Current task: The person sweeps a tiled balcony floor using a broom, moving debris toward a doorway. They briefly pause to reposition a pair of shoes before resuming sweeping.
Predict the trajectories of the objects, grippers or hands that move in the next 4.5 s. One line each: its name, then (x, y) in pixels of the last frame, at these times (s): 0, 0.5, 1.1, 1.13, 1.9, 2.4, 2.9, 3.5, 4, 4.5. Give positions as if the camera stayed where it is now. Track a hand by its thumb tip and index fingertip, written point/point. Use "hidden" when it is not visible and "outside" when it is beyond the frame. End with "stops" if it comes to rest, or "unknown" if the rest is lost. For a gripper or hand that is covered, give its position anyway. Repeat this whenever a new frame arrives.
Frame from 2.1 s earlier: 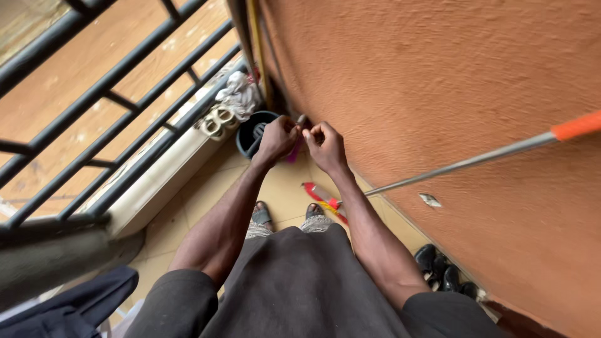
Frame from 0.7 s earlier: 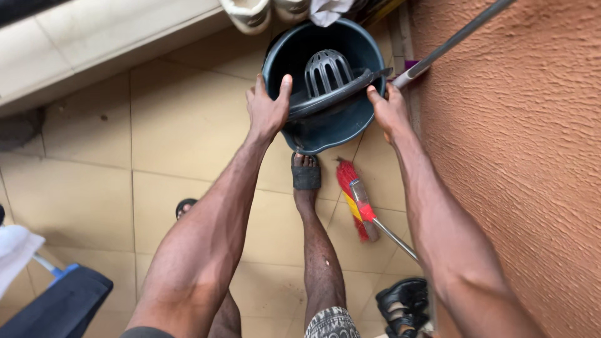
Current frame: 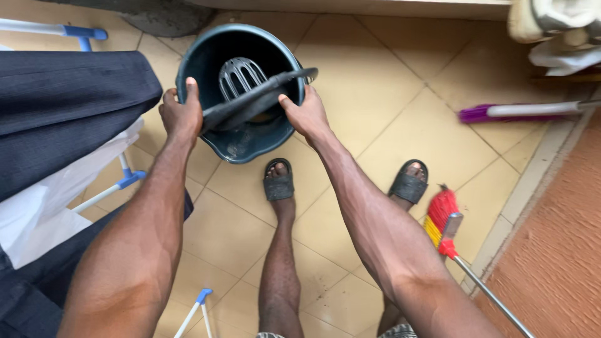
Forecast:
dark teal mop bucket: (241, 92) (202, 72) (209, 76) stops
purple-bristled broom: (535, 111) (535, 111) (535, 111) (535, 111) outside outside (487, 92) outside (311, 32) (311, 32)
left hand: (192, 80)/(175, 91) (143, 71)/(136, 85) (550, 153)/(539, 123) (599, 156)/(591, 120) outside outside (530, 74)/(480, 72) outside (348, 36)/(323, 14) outside
right hand: (280, 95)/(292, 89) (249, 87)/(264, 68) (591, 148)/(587, 146) outside outside outside (428, 76)/(399, 82) outside (378, 49)/(373, 38) outside

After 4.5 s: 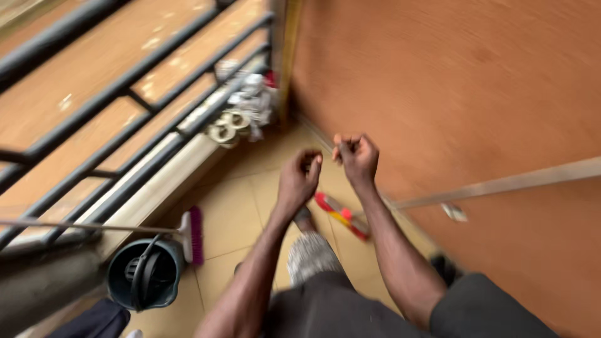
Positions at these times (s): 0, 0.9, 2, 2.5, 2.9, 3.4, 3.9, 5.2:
red broom with orange grip: (441, 197) (565, 188) (362, 144) (406, 161) (401, 150) (389, 163) (382, 193) (417, 231)
left hand: (320, 156)/(319, 150) (557, 201)/(545, 191) (350, 123)/(346, 124) (391, 139)/(383, 153) (393, 130)/(385, 146) (387, 139)/(379, 153) (383, 172)/(372, 181) (426, 214)/(414, 223)
right hand: (337, 135)/(340, 139) outside (535, 133)/(519, 159) outside (600, 139)/(593, 166) (567, 173)/(563, 196) (596, 282)/(589, 298) outside

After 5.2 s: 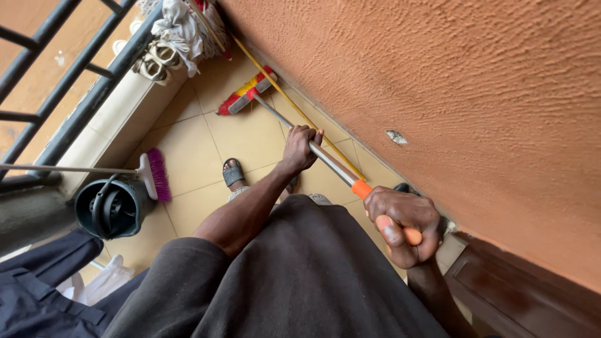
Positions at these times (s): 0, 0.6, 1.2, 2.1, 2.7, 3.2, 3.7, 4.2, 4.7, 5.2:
red broom with orange grip: (321, 153) (335, 160) (215, 32) (164, 16) stops
yellow wooden stick: (296, 108) (296, 108) (296, 108) (296, 108) (296, 108) (307, 98) (302, 93) (252, 39) (139, 159) outside
left hand: (322, 133)/(313, 145) (340, 143)/(327, 155) (216, 20)/(199, 15) (289, 110)/(286, 119) (296, 108)/(295, 112) (287, 97)/(279, 93) (283, 90)/(279, 95) (271, 51)/(271, 49) (180, 145)/(181, 128) outside
right hand: (381, 221)/(394, 237) (425, 227)/(425, 250) (244, 59)/(252, 6) (300, 121)/(304, 118) (321, 124)/(320, 123) (329, 124)/(327, 123) (336, 127)/(333, 122) (326, 120)/(315, 116) (257, 119)/(247, 122) (130, 171)/(126, 161)

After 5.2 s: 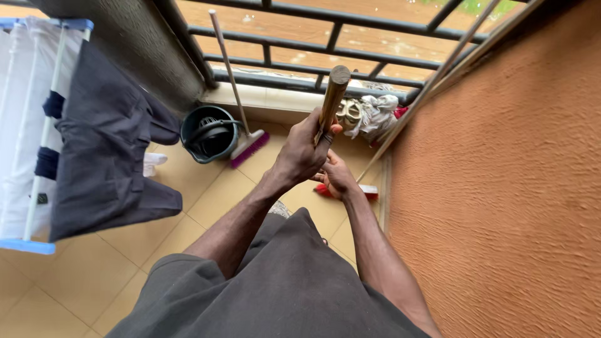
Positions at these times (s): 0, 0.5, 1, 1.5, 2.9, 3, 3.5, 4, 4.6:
red broom with orange grip: (408, 113) (408, 113) (408, 113) (408, 113) (458, 58) (456, 78) (463, 178) (414, 308) (385, 300)
yellow wooden stick: (327, 122) (364, 97) (503, 129) (473, 110) (427, 107) stops
left hand: (336, 128)/(335, 121) (374, 81)/(371, 77) (566, 102)/(560, 88) (512, 96)/(503, 89) (478, 60)/(474, 44) (471, 77)/(472, 68) (445, 187)/(447, 180) (398, 299)/(397, 298) (374, 275)/(383, 277)
right hand: (316, 158)/(313, 148) (337, 110)/(341, 106) (448, 144)/(453, 139) (446, 112)/(452, 114) outside outside outside/(590, 194) outside outside

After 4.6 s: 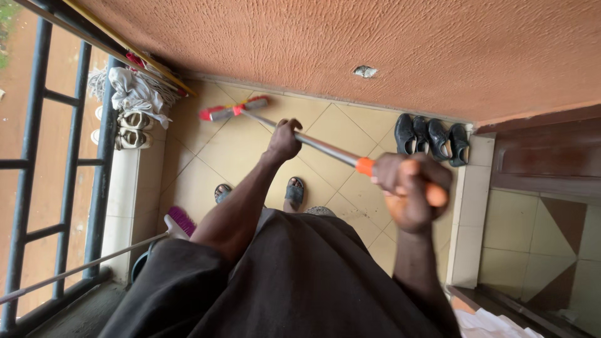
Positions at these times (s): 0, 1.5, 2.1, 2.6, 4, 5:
red broom with orange grip: (310, 142) (359, 172) (348, 182) (345, 218) (381, 274) (407, 247)
left hand: (296, 139)/(299, 129) (352, 161)/(353, 161) (343, 173)/(342, 172) (335, 214)/(340, 213) (368, 248)/(369, 245) (388, 239)/(391, 237)
right hand: (416, 164)/(406, 178) (459, 244)/(454, 250) (433, 272)/(412, 284) outside outside outside

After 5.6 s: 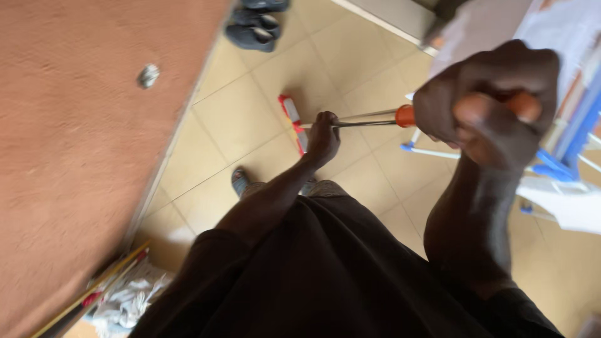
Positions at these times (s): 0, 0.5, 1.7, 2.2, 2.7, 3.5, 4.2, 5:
red broom with orange grip: (347, 122) (494, 169) (385, 86) (413, 127) (471, 118) (593, 192) (566, 112) (569, 90)
left hand: (337, 123)/(335, 119) (429, 157)/(432, 154) (353, 125)/(352, 117) (366, 142)/(372, 138) (396, 129)/(402, 121) (469, 181)/(463, 173) (511, 119)/(527, 95) (361, 72)/(357, 61)
right hand: (481, 107)/(484, 132) (534, 196)/(544, 223) (506, 158)/(489, 185) (516, 203)/(511, 223) (581, 148)/(559, 175) outside outside (455, 48)/(481, 34)

